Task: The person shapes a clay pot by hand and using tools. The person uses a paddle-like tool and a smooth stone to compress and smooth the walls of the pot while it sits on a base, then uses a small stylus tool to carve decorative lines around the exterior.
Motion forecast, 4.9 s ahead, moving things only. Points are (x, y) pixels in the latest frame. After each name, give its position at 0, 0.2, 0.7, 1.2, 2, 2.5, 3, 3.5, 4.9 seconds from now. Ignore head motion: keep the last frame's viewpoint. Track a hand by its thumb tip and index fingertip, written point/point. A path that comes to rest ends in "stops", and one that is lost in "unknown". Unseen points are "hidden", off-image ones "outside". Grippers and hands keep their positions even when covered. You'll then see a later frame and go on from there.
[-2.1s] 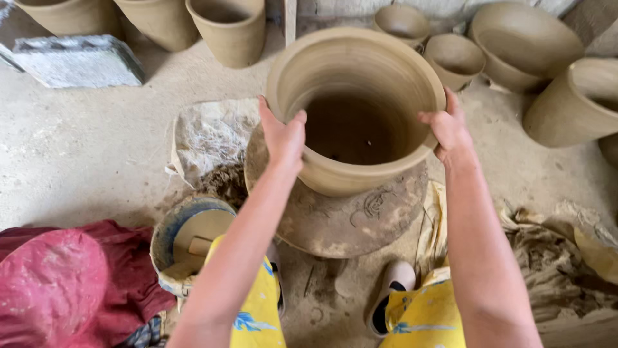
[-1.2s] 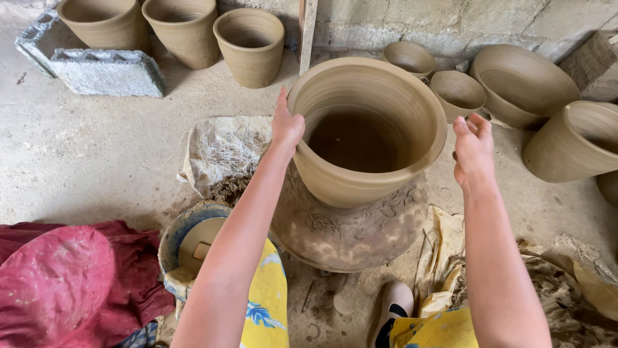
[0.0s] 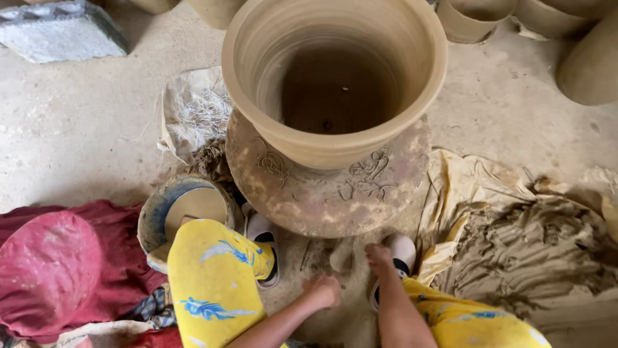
large clay pot: (334, 75) (334, 75) (334, 75) (334, 75) (334, 75) (334, 75) (334, 75) (334, 75) (302, 56)
wooden paddle: hidden hidden hidden (182, 172) (163, 200) (161, 208) (492, 117) (408, 158) (464, 204)
smooth gray-green stone: hidden hidden (197, 270) (197, 270) (137, 312) (149, 225) outside (369, 15) (343, 66)
left hand: (334, 297)/(331, 285) (311, 294)/(310, 297) (141, 307)/(140, 303) (196, 283)/(196, 271) (107, 312)/(133, 291) (114, 219)/(140, 201) outside outside (372, 38)/(356, 51)
right hand: (366, 239)/(367, 242) (348, 241)/(355, 238) (390, 206)/(404, 201) (228, 193)/(205, 157) (186, 198)/(175, 193) (273, 234)/(227, 186) (410, 197)/(433, 178) (356, 203)/(389, 200) (383, 193)/(417, 194)

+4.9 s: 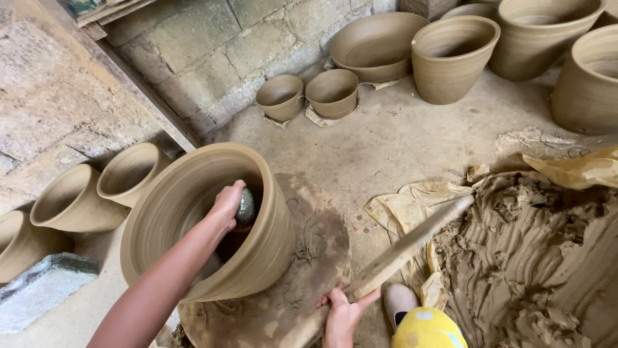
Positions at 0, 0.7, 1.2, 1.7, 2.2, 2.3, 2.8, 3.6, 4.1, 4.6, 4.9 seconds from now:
large clay pot: (208, 222) (205, 223) (206, 231) (198, 231) hidden hidden hidden hidden hidden hidden hidden
wooden paddle: (396, 258) (346, 266) (403, 265) (290, 256) (300, 256) (364, 262) (380, 266) (368, 272) (286, 261) (312, 270) (287, 259)
smooth gray-green stone: (244, 207) (251, 219) (250, 219) hidden hidden hidden hidden hidden hidden hidden hidden
left hand: (247, 181)/(248, 191) (255, 197)/(256, 204) (253, 198)/(252, 206) (260, 201)/(261, 207) unknown
right hand: (323, 295)/(357, 272) (317, 307)/(348, 272) (323, 299)/(355, 276) (298, 323)/(320, 278) (303, 322)/(326, 277) (319, 304)/(340, 279) (305, 307)/(330, 283) (314, 304)/(338, 281) (293, 331)/(313, 286) (297, 322)/(323, 280) (296, 331)/(312, 287)

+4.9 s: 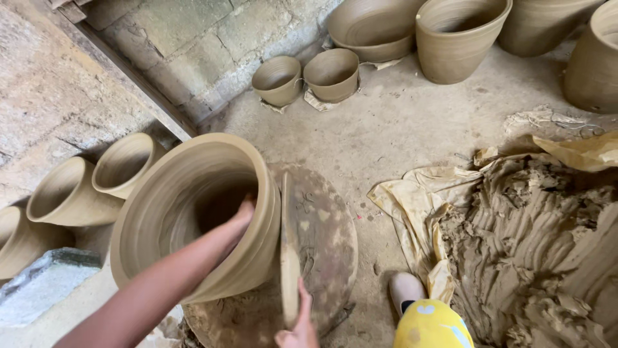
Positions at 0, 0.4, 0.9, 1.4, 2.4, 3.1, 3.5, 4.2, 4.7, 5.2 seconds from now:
wooden paddle: (289, 253) (290, 256) (316, 273) (375, 263) (293, 252) (424, 257) (414, 251) (317, 272) (384, 263) (388, 257)
right hand: (300, 326)/(315, 281) (298, 325)/(315, 279) (303, 320)/(327, 283) (322, 308)/(358, 288) (310, 315)/(329, 285) (325, 304)/(359, 276) (321, 303)/(343, 279) (311, 325)/(331, 288) (324, 310)/(349, 283) (305, 312)/(330, 278)

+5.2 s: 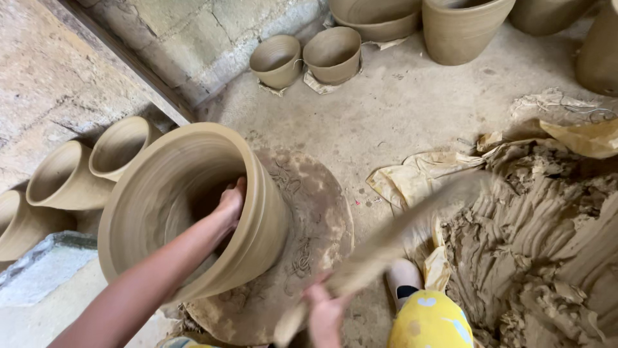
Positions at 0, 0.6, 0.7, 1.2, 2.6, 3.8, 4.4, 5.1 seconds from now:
wooden paddle: (386, 246) (299, 248) (360, 249) (410, 255) (412, 259) (295, 247) (403, 251) (299, 253)
left hand: (247, 189)/(259, 201) (259, 189)/(264, 194) (252, 190)/(253, 198) (243, 187)/(234, 194) (247, 189)/(244, 194) (268, 189)/(275, 196) (266, 188)/(271, 195) (280, 211)/(285, 214)
right hand: (301, 298)/(327, 265) (296, 317)/(322, 272) (313, 293)/(341, 272) (311, 297)/(338, 275) (310, 295)/(335, 278) (290, 316)/(315, 274) (323, 294)/(339, 276) (290, 324)/(310, 277)

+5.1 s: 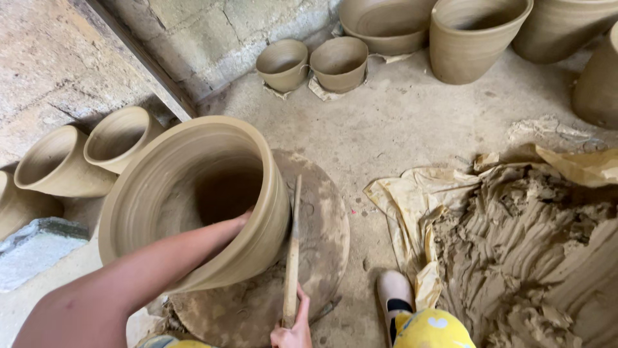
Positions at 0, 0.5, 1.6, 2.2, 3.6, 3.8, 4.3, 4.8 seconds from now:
large clay pot: (194, 204) (190, 208) (188, 213) (194, 213) (196, 198) (198, 200) (201, 193) (197, 194)
wooden paddle: (293, 253) (315, 266) (349, 273) (305, 255) (373, 234) (294, 230) (340, 234) (376, 238)
smooth gray-green stone: hidden hidden hidden hidden (235, 174) (250, 189) (243, 178) (235, 171)
left hand: (275, 210)/(280, 214) (272, 209)/(276, 211) (250, 186)/(249, 191) (254, 185)/(260, 191) (236, 152)/(240, 162) (248, 154)/(252, 164) (239, 152)/(246, 164) (236, 149)/(244, 160)
right hand: (281, 325)/(303, 278) (295, 318)/(320, 281) (308, 292)/(355, 276) (291, 316)/(320, 270) (306, 283)/(333, 257) (285, 303)/(313, 253) (301, 288)/(331, 255) (295, 289)/(325, 256)

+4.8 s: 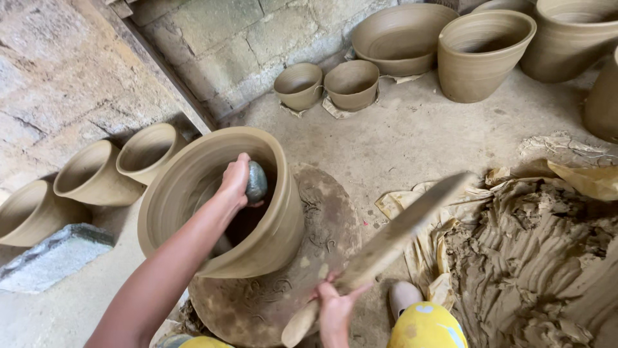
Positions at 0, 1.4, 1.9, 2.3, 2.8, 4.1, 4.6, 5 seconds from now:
wooden paddle: (386, 246) (308, 239) (345, 240) (344, 238) (389, 244) (307, 265) (296, 239) (296, 234)
smooth gray-green stone: (255, 182) (273, 194) (263, 184) (259, 188) (250, 188) (263, 182) (264, 192) (268, 187)
left hand: (257, 162)/(264, 172) (275, 166)/(282, 177) (260, 161)/(268, 171) (257, 164)/(265, 173) (246, 164)/(254, 174) (255, 158)/(261, 169) (267, 163)/(272, 176) (267, 161)/(269, 171)
right hand: (309, 293)/(338, 263) (295, 310)/(323, 264) (308, 295)/(332, 266) (311, 298)/(334, 269) (315, 293)/(333, 270) (293, 302)/(312, 263) (299, 306)/(317, 269) (287, 314)/(313, 265)

